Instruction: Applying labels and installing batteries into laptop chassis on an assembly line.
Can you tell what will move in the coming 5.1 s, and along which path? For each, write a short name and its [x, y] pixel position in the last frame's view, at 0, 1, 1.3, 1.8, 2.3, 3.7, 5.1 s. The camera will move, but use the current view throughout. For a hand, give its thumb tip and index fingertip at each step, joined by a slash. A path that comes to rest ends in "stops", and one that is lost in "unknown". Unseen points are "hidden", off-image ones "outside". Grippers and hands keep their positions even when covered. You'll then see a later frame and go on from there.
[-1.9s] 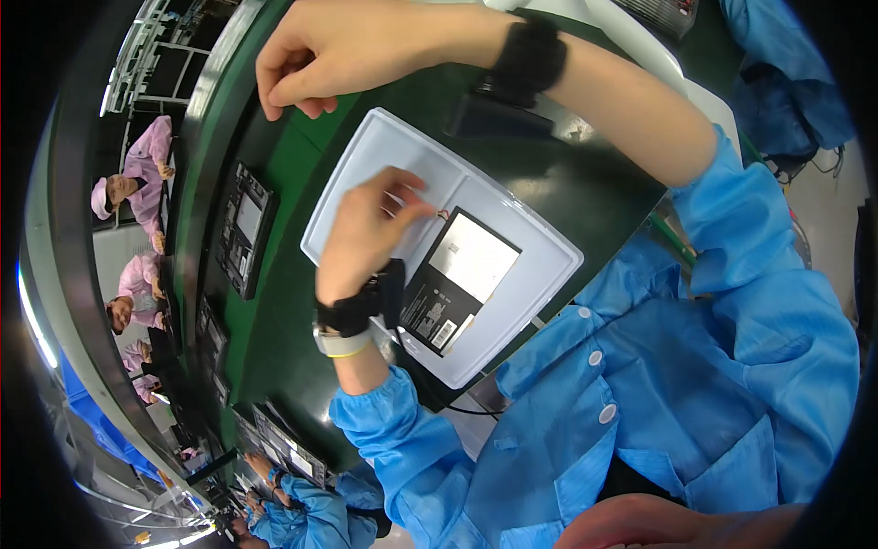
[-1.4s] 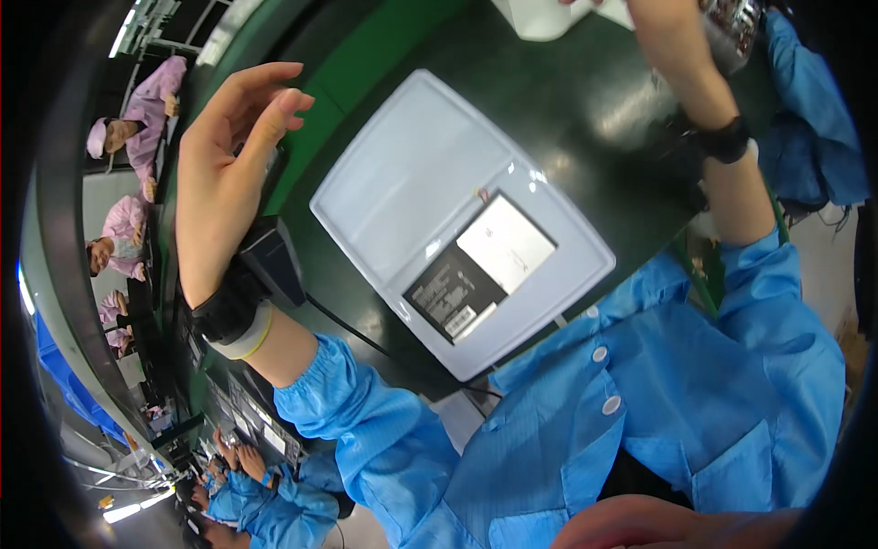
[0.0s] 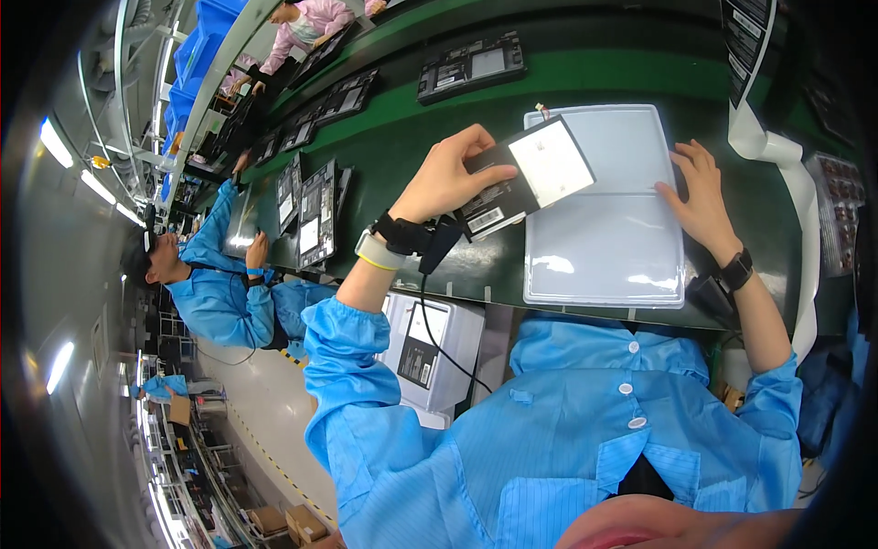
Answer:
white plastic tray: [604, 206] [495, 276] [315, 431] [394, 468] [413, 389] [511, 406] hidden
empty white plastic tray: hidden [395, 424] [395, 424] [402, 467] [408, 390] [506, 404] hidden
left hand: [508, 169]/[491, 157] [430, 343]/[438, 331] [350, 447]/[357, 435] [396, 497]/[412, 497] [426, 451]/[406, 436] [492, 436]/[496, 447] [458, 449]/[448, 448]
right hand: [668, 188]/[675, 153] [604, 278]/[615, 225] [504, 397]/[484, 386] [514, 355]/[509, 358] [487, 399]/[479, 383] [562, 358]/[563, 362] [555, 332]/[555, 345]

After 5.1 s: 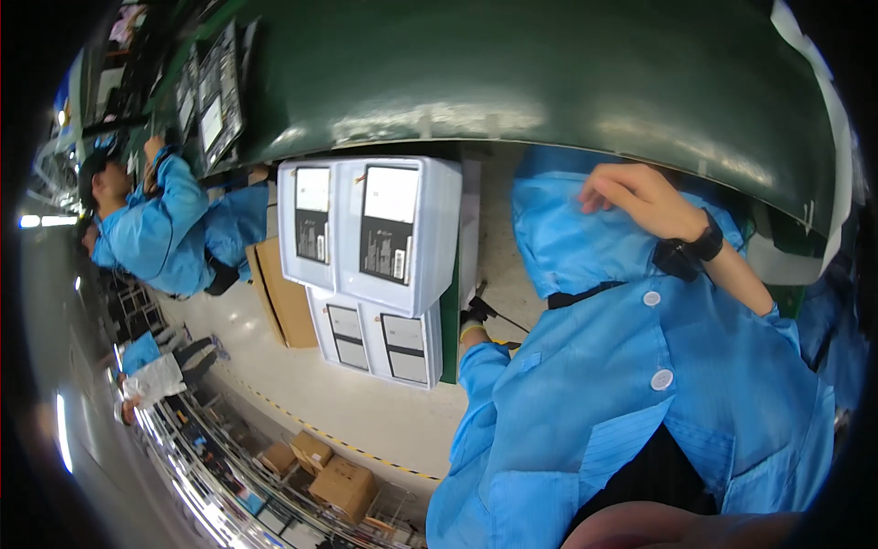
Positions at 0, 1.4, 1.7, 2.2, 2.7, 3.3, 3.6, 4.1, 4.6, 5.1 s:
white tray with two batteries: [376, 340] [376, 340] [376, 340] [376, 340] [376, 340] [376, 340] [376, 340] [362, 337] [342, 350] [313, 204]
left hand: [451, 338]/[439, 337] [383, 307]/[362, 303] [367, 145]/[348, 141] [341, 143]/[331, 151] [348, 352]/[357, 355] [376, 359]/[367, 366] [346, 356]/[349, 352] [339, 358]/[358, 357] [329, 379]/[346, 370] [252, 274]/[276, 255]
right hand: [598, 183]/[591, 202] [593, 210]/[588, 212] [568, 215]/[570, 213] [563, 213]/[567, 209] [581, 217]/[576, 217] [591, 216]/[582, 212] [592, 210]/[585, 213] [600, 211]/[594, 216] [596, 207]/[590, 215] [622, 231]/[586, 183]

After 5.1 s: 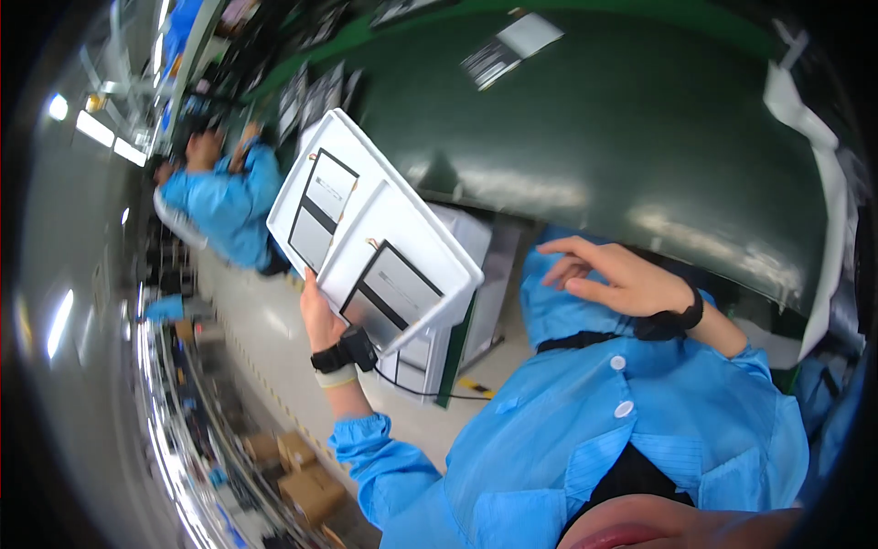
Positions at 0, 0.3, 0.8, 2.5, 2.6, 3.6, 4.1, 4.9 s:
white tray with two batteries: [368, 233] [566, 131] [671, 127] stops
long label backing strip: [785, 93] [785, 93] [785, 93] [789, 43] [788, 43] [827, 118] stops
black barcode label: hidden hidden hidden hidden hidden [732, 116] [716, 7] outside
left hand: [307, 271]/[329, 265] [470, 118]/[488, 125] [523, 67]/[505, 29] unknown
right hand: [570, 286]/[551, 250] [671, 228]/[679, 167] [742, 225]/[751, 188] unknown

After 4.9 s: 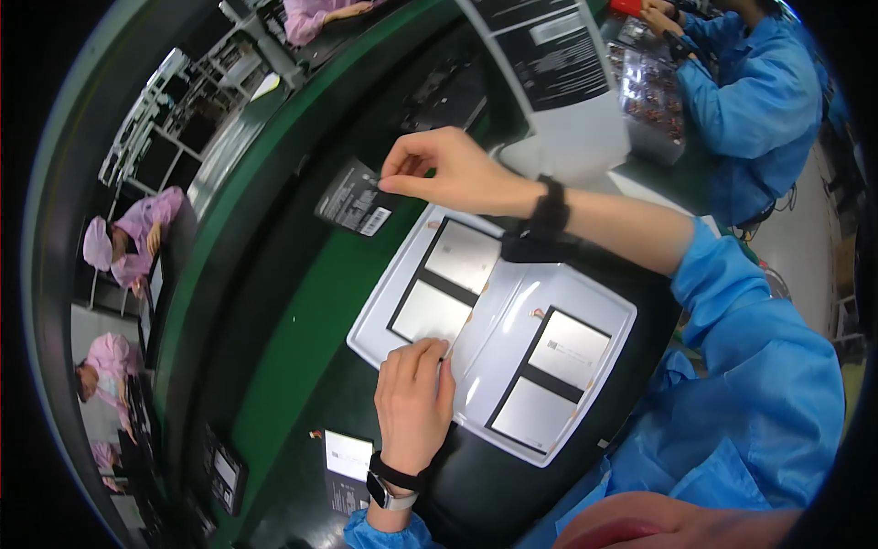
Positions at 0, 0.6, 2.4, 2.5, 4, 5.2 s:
black barcode label: [357, 199] [421, 293] [433, 316] [433, 316] [428, 319] hidden
black barcode label: [553, 58] [553, 58] [553, 58] [553, 58] hidden [531, 58]
left hand: [445, 367]/[445, 348] [456, 384]/[443, 355] [441, 389]/[428, 350] [441, 389]/[428, 350] [434, 400]/[424, 351] [606, 171]/[609, 127]
right hand: [387, 188]/[391, 181] [445, 270]/[452, 271] [457, 294]/[466, 290] [457, 294]/[465, 290] [471, 351]/[420, 284] [614, 151]/[595, 142]

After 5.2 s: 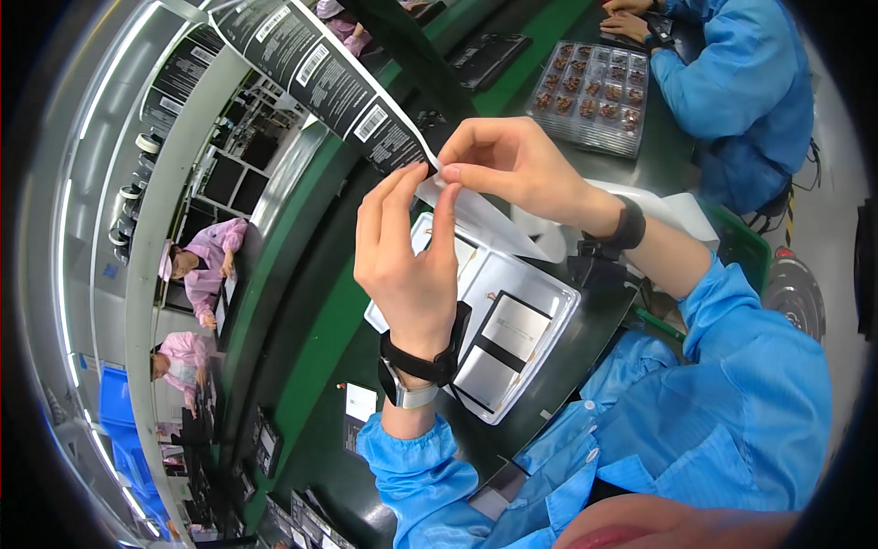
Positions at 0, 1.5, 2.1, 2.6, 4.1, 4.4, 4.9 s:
long label backing strip: [436, 172] [485, 227] stops
black barcode label: [388, 137] [506, 371] [507, 366] [517, 310] [492, 342] stops
left hand: [445, 192]/[424, 170] [495, 411]/[496, 396] [475, 405]/[485, 394] [488, 392]/[454, 359] [498, 404]/[475, 377] [498, 406]/[474, 377] unknown
right hand: [450, 178]/[442, 173] [506, 347]/[512, 342] [510, 343]/[507, 334] [540, 295]/[541, 288] [500, 322]/[506, 320] [508, 327]/[514, 325] [508, 327]/[513, 324]

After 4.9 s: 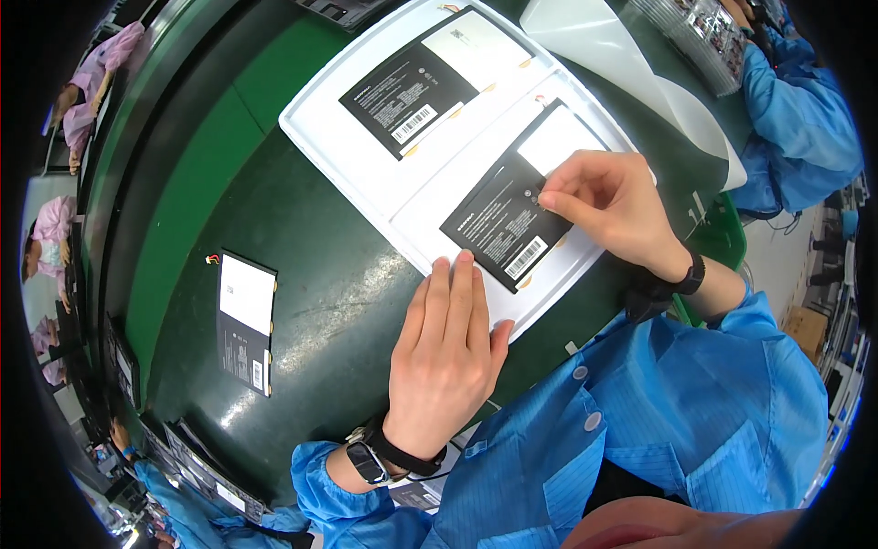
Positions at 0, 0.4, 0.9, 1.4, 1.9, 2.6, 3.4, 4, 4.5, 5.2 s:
black barcode label: [505, 221] [507, 224] [498, 216] [504, 221] [515, 219] [526, 244] [524, 230] [542, 220] [614, 196] [618, 184]
right hand: [545, 202]/[551, 199] [546, 202]/[551, 199] [542, 198]/[545, 196] [550, 255]/[539, 215] [583, 200]/[564, 160] [591, 256]/[607, 250] [563, 209]/[561, 208] [583, 203]/[579, 202] [645, 199]/[641, 200] [641, 205]/[648, 210]

